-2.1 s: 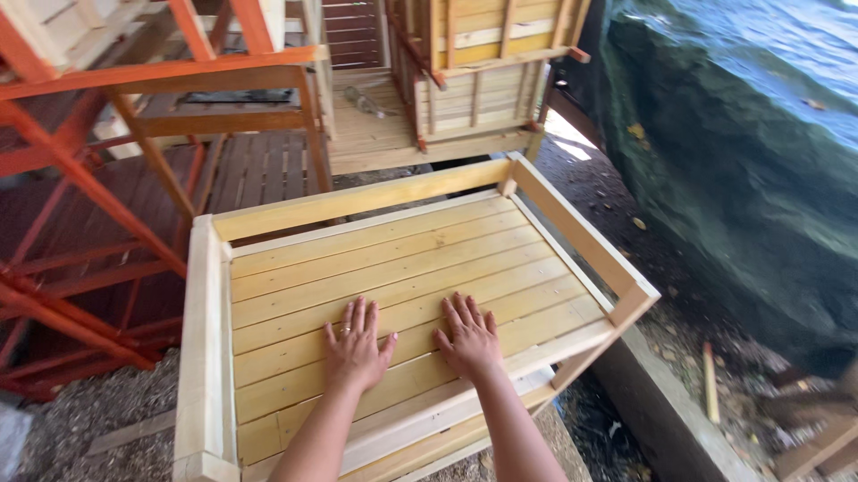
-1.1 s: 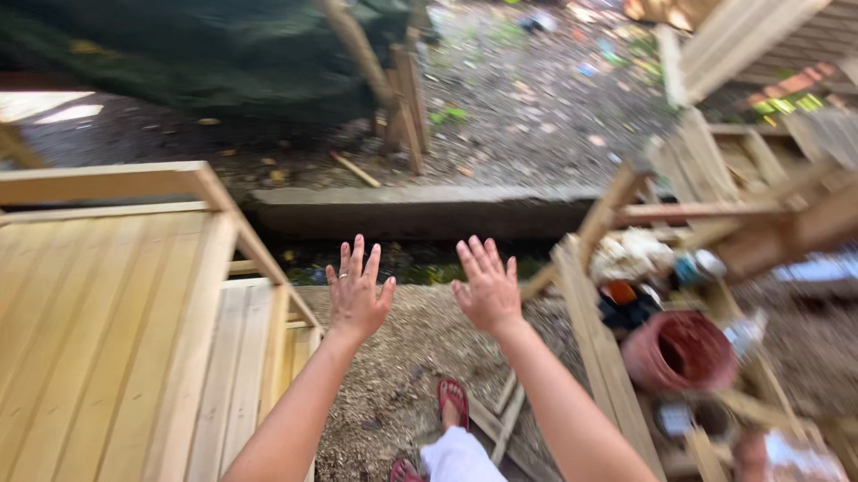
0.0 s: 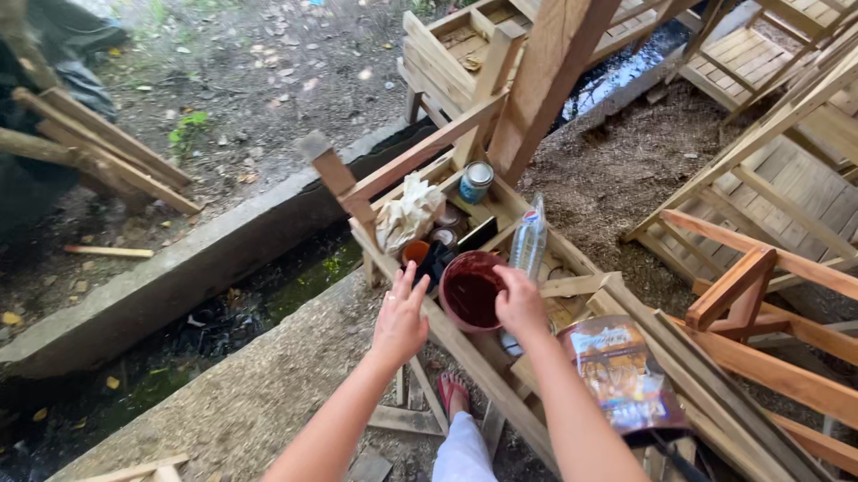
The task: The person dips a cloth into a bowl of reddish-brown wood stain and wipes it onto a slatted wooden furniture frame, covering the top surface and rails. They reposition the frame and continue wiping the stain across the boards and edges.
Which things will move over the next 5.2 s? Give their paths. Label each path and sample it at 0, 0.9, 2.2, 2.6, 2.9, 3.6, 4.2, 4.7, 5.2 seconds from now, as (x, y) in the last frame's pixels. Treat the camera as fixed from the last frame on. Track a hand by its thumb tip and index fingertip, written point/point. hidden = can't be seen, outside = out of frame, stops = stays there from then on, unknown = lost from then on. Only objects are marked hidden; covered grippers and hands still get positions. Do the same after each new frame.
left hand: (420, 321)/(426, 281) (473, 277)/(465, 253) (466, 278)/(464, 257) (464, 280)/(461, 258) (460, 280)/(458, 259) (449, 289)/(454, 265) (484, 316)/(475, 279) (463, 306)/(460, 284) (460, 304)/(455, 285)
right hand: (504, 295)/(497, 272) (471, 305)/(466, 295) (461, 309)/(461, 302) (465, 316)/(465, 309) (465, 295)/(470, 290) (496, 304)/(487, 294) (512, 289)/(504, 275) (498, 294)/(492, 273) (479, 302)/(485, 294)

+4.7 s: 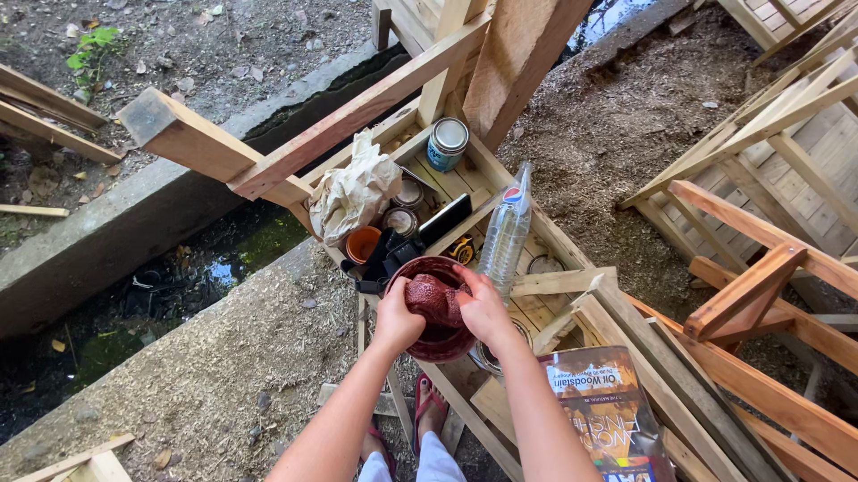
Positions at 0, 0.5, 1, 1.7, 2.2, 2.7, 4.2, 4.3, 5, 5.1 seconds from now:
reddish-brown stain-soaked cloth: (432, 299) (424, 291) (439, 294) (438, 298) (418, 305) (425, 310) (428, 318) (425, 316) (433, 311) (433, 311)
left hand: (416, 310)/(414, 281) (413, 307)/(408, 282) (404, 313)/(410, 280) (404, 313)/(414, 281) (397, 321)/(401, 287) (412, 328)/(402, 281) (422, 296)/(410, 296) (425, 298)/(409, 297) (421, 290)/(417, 295) (419, 292)/(416, 295)
right hand: (461, 297)/(455, 268) (435, 310)/(443, 300) (505, 268)/(500, 256) (492, 272)/(483, 263) (450, 295)/(440, 294) (447, 288)/(430, 292) (434, 288)/(424, 293) (430, 287)/(421, 298) (429, 291)/(434, 296) (429, 292)/(436, 299)

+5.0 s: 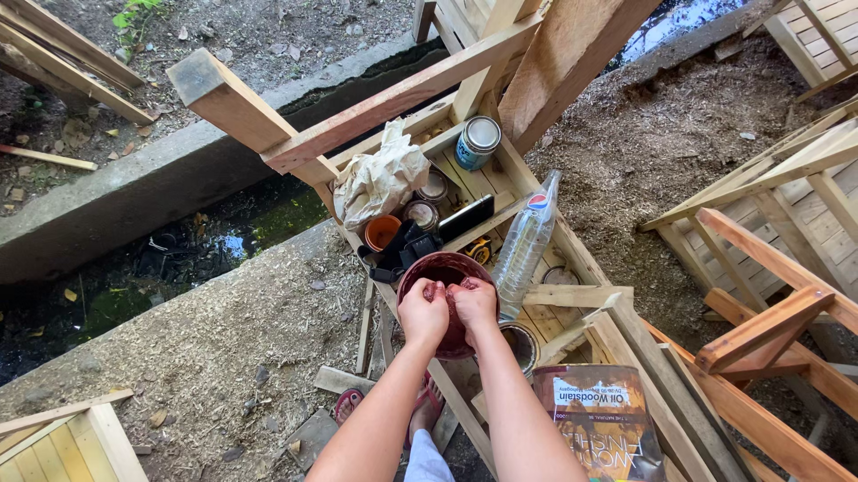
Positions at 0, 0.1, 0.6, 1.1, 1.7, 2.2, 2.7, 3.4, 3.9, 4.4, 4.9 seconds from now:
reddish-brown stain-soaked cloth: (449, 305) (450, 306) (449, 301) (448, 301) (441, 301) (436, 304) (439, 307) (443, 304) (458, 307) (307, 347) outside
left hand: (440, 284)/(435, 288) (437, 284)/(434, 288) (431, 293)/(433, 290) (439, 280)/(443, 281) (451, 303)/(434, 288) (432, 284)/(421, 293) (419, 283)/(432, 301) (437, 277)/(451, 281) (443, 285)/(434, 290) (275, 337)/(265, 325) outside
right hand: (448, 285)/(452, 291) (447, 287)/(454, 294) (448, 289)/(459, 296) (448, 282)/(464, 287) (450, 280)/(441, 294) (437, 286)/(450, 297) (445, 292)/(460, 296) (441, 290)/(453, 287) (458, 299)/(473, 291) (309, 325)/(312, 307) outside

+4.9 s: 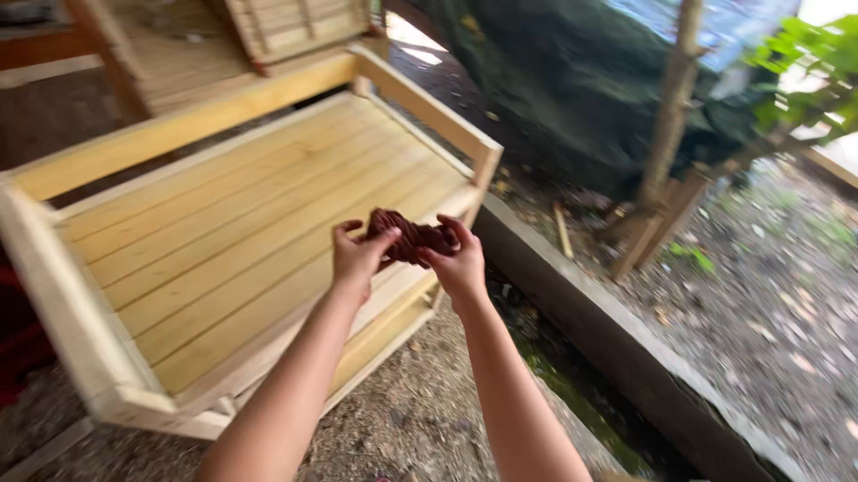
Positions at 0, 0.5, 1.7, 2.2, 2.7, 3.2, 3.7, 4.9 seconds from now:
reddish-brown stain-soaked cloth: (409, 240) (253, 186) (268, 188) (254, 196) (267, 199) (284, 185) (253, 128) (294, 200)
left hand: (398, 226)/(363, 218) (226, 185)/(218, 182) (118, 136)/(103, 150) (274, 198)/(273, 231) (251, 163)/(249, 171) (217, 142)/(240, 160) (123, 80)/(138, 112) (274, 249)/(265, 264)
right hand: (419, 247)/(436, 214) (280, 181)/(285, 169) (351, 192)/(346, 183) (288, 184)/(279, 174) (284, 188)/(281, 189) (286, 124)/(271, 145) (265, 41)/(259, 45) (370, 186)/(377, 190)

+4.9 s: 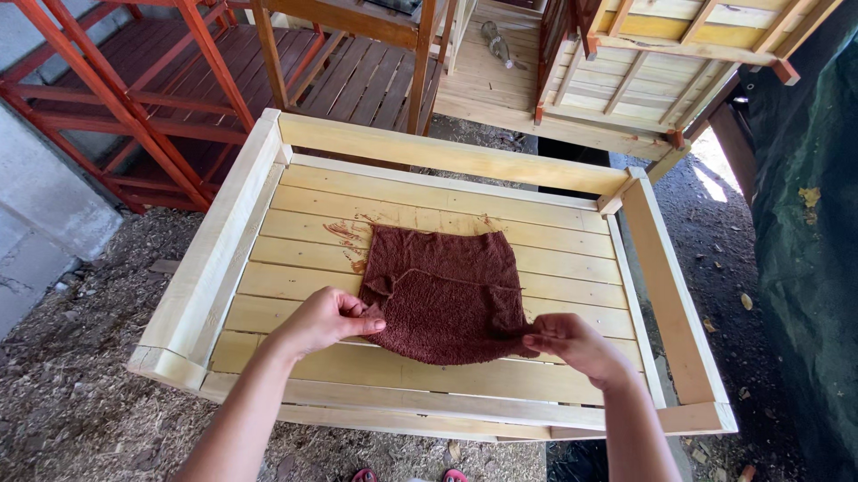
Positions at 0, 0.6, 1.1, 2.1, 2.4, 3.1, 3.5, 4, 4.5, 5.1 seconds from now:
reddish-brown stain-soaked cloth: (440, 295) (438, 262) (403, 249) (594, 277) (363, 213) (596, 237) (389, 200) (506, 216) (414, 201) (393, 203)
left hand: (381, 330)/(364, 334) (383, 234)/(373, 231) (292, 274)/(288, 265) (327, 245)/(317, 224) (312, 237)/(301, 210) (308, 229)/(292, 211) (296, 224)/(276, 198) (294, 223)/(281, 205) (301, 219)/(278, 198) (295, 218)/(267, 202)
right hand: (523, 339)/(529, 347) (499, 253)/(520, 234) (353, 257)/(396, 219) (569, 273)/(590, 252) (348, 242)/(348, 206) (589, 248)/(593, 224) (366, 218)/(377, 189) (503, 223)/(502, 204) (402, 219)/(412, 189) (390, 241)/(376, 200)

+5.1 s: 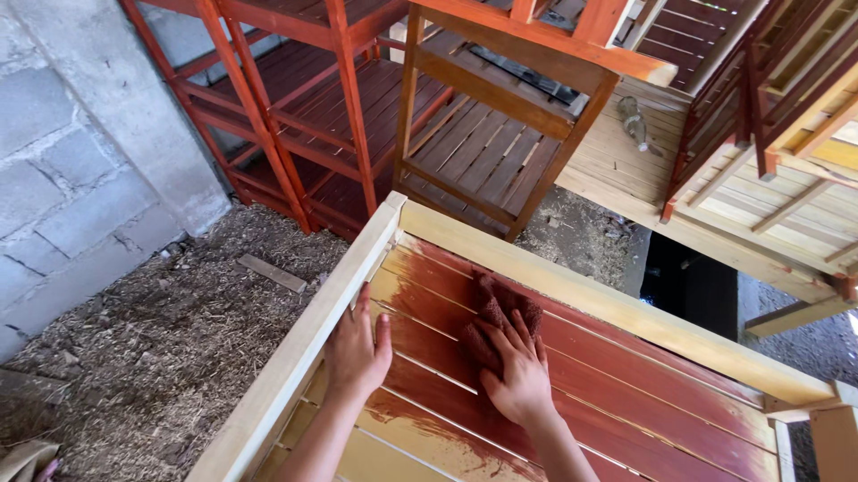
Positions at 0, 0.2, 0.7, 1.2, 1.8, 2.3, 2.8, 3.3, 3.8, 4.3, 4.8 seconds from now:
reddish-brown stain-soaked cloth: (499, 325) (443, 283) (411, 296) (401, 275) (426, 396) (384, 283) (401, 357) (383, 302) outside (361, 479) outside
left hand: (385, 314)/(361, 284) (388, 315)/(366, 282) (375, 316)/(362, 285) (379, 305)/(353, 273) (349, 398)/(320, 358) (341, 402)/(301, 354) (347, 423)/(314, 366) (346, 420)/(332, 366) outside outside/(222, 473) (231, 466)/(215, 467)
right hand: (483, 371)/(479, 314) (430, 319)/(436, 260) (390, 331)/(407, 267) (382, 311)/(389, 248) (425, 441)/(412, 359) (356, 302)/(360, 251) (396, 388)/(392, 321) (360, 333)/(370, 275) outside outside/(332, 460) outside

